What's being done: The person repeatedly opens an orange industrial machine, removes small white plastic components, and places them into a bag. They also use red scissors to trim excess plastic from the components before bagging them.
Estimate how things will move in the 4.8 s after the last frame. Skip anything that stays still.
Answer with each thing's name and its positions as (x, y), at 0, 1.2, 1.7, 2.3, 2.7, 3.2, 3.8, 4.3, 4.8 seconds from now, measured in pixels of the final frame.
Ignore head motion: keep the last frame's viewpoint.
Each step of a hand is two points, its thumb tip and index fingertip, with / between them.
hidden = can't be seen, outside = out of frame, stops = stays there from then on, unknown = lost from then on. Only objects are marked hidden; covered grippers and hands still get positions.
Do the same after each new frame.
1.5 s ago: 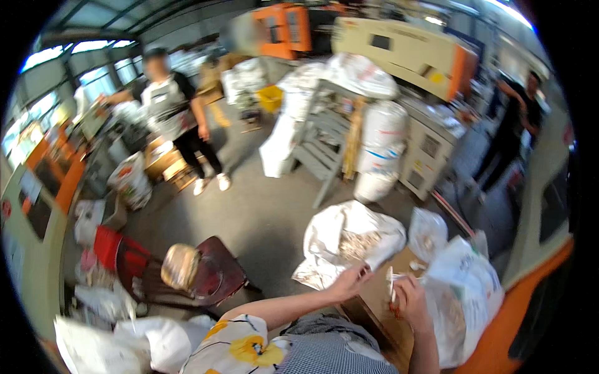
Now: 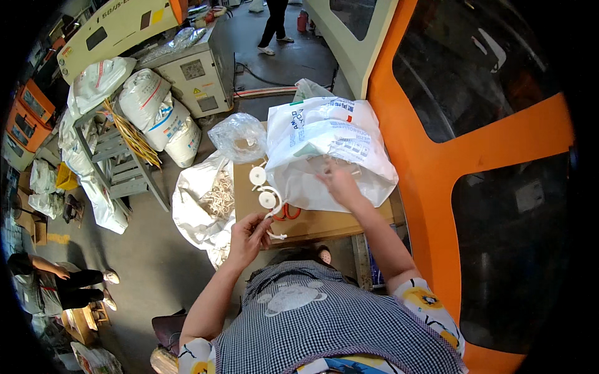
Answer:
orange sliding machine door: (496, 215) (496, 215) (525, 193) (499, 55) (465, 73) (509, 168) (492, 271) stops
left hand: (268, 220)/(271, 223) (264, 200)/(269, 191) (445, 319)/(465, 308) (457, 251)/(456, 236) (446, 206)/(437, 184) (458, 208)/(456, 194) (282, 301)/(280, 296) (263, 325)/(259, 318) (256, 320)/(253, 309)

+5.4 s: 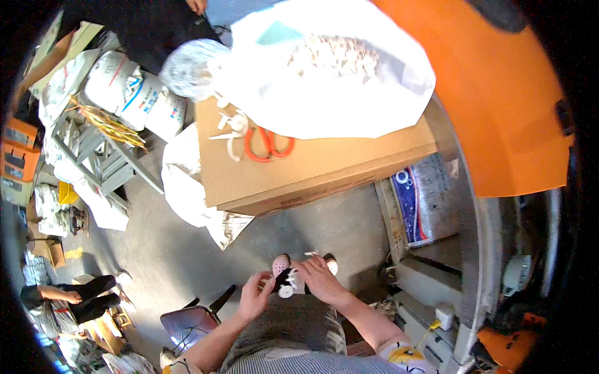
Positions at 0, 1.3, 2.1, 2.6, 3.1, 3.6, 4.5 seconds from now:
left hand: (275, 283)/(270, 279) outside/(96, 366) (86, 373)/(80, 363) (83, 371)/(76, 361) (82, 360)/(79, 352) (80, 366)/(75, 357) unknown

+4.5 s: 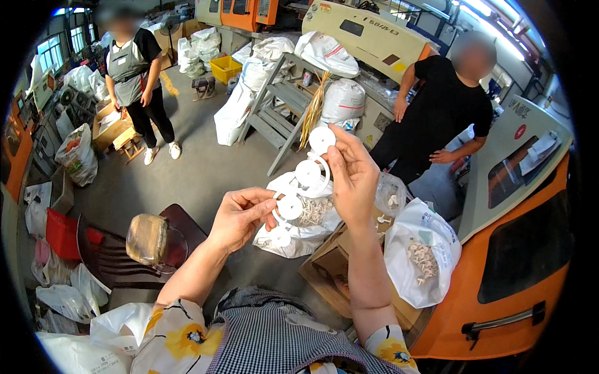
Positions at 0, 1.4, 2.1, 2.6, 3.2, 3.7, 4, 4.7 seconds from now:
white plastic four-disc molding: (299, 189) (334, 176) (399, 169) (405, 167) (442, 140) hidden hidden hidden
left hand: (271, 202)/(279, 198) (308, 185)/(312, 182) (389, 165)/(390, 166) (397, 161)/(399, 161) (414, 166)/(412, 160) (400, 338)/(398, 339) outside outside
right hand: (332, 147)/(332, 129) (337, 235)/(339, 236) (414, 306)/(411, 308) (410, 312)/(408, 315) (399, 318)/(399, 320) outside outside outside

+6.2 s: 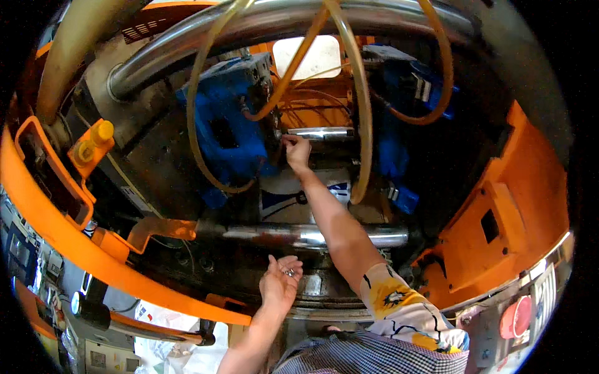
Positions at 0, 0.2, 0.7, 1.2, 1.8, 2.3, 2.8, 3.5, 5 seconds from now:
handful of small metal screws: (289, 273) (290, 274) (287, 272) (281, 272) (281, 264) (285, 269) (287, 273) (284, 269) (280, 271)
left hand: (269, 256)/(292, 258) (269, 257)/(292, 259) (267, 257)/(290, 259) (266, 257)/(284, 257) (269, 254)/(281, 246) (276, 257)/(288, 251) (277, 259)/(287, 250) (272, 258)/(285, 252) (269, 258)/(282, 253)
right hand: (285, 139)/(285, 136) (283, 134)/(287, 125) (282, 133)/(287, 125) (278, 143)/(283, 130) (287, 259)/(281, 251) (291, 268)/(290, 265) (293, 271)/(289, 262) (283, 154)/(282, 154) (277, 123)/(282, 117)

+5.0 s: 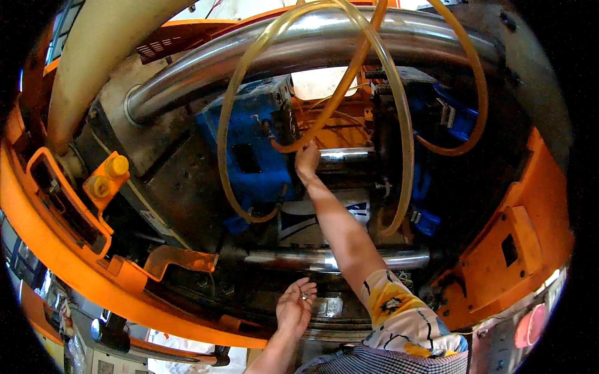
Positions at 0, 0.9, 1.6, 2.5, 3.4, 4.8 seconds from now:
left hand: (293, 284)/(306, 278) (299, 280)/(314, 272) (296, 284)/(305, 277) (294, 280)/(305, 275) (293, 280)/(304, 283) (351, 299)/(358, 293)
right hand: (298, 145)/(303, 139) (322, 288)/(316, 285) (298, 200)/(300, 200) (296, 127)/(297, 126) (290, 250)/(288, 245) (348, 246)/(345, 240)

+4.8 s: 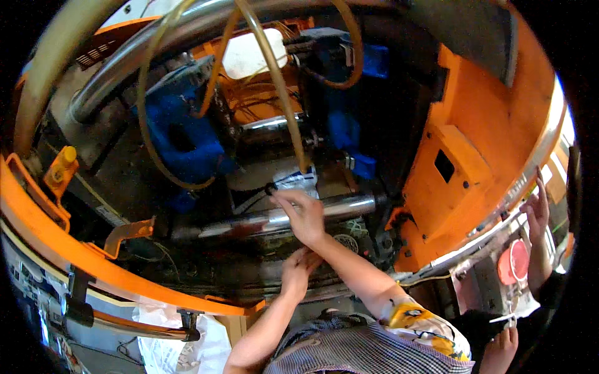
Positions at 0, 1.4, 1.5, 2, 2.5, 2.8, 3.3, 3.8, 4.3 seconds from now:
orange sliding machine door: (89, 271) (78, 282) (76, 282) (82, 228) (87, 221) (87, 213) (66, 223) (68, 237) (84, 211)
left hand: (306, 254)/(312, 247) (185, 324)/(181, 322) (183, 322)/(182, 322) (194, 318)/(195, 320) (218, 315)/(217, 316) (229, 316)/(227, 317) (235, 326)/(236, 327) (238, 328)/(242, 339) (234, 322)/(245, 334)
right hand: (285, 197)/(281, 192) (219, 98)/(226, 83) (220, 98)/(228, 82) outside unknown

